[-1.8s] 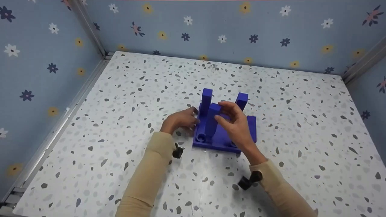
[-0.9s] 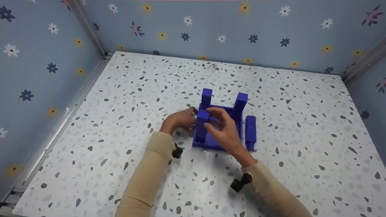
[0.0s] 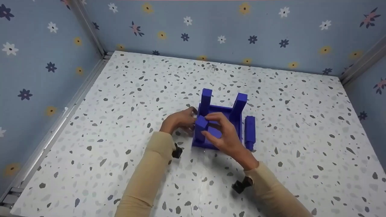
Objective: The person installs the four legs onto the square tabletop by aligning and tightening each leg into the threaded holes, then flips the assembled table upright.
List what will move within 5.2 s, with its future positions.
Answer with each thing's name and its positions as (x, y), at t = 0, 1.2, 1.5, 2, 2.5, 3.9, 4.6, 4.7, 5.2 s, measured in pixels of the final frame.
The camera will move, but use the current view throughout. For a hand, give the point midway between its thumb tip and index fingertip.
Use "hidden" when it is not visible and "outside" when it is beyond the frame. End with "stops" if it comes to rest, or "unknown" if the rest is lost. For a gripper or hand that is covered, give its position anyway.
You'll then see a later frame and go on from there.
right hand: (200, 123) (197, 114) (199, 117) (199, 118) (201, 113) (199, 118) (200, 114) (199, 114) (197, 115)

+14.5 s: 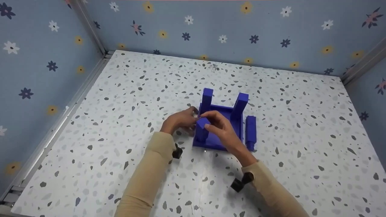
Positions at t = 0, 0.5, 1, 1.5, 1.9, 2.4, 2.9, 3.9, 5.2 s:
right hand: (198, 117) (199, 119) (200, 120) (200, 120) (200, 120) (200, 121) (200, 120) (222, 111) (250, 111)

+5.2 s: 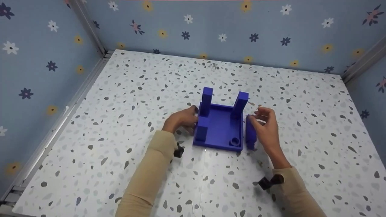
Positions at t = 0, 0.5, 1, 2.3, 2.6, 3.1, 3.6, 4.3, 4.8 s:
blue square table leg: (251, 131) (251, 131) (251, 131) (254, 128) (255, 127) (255, 125) (254, 124) (245, 128) (241, 130)

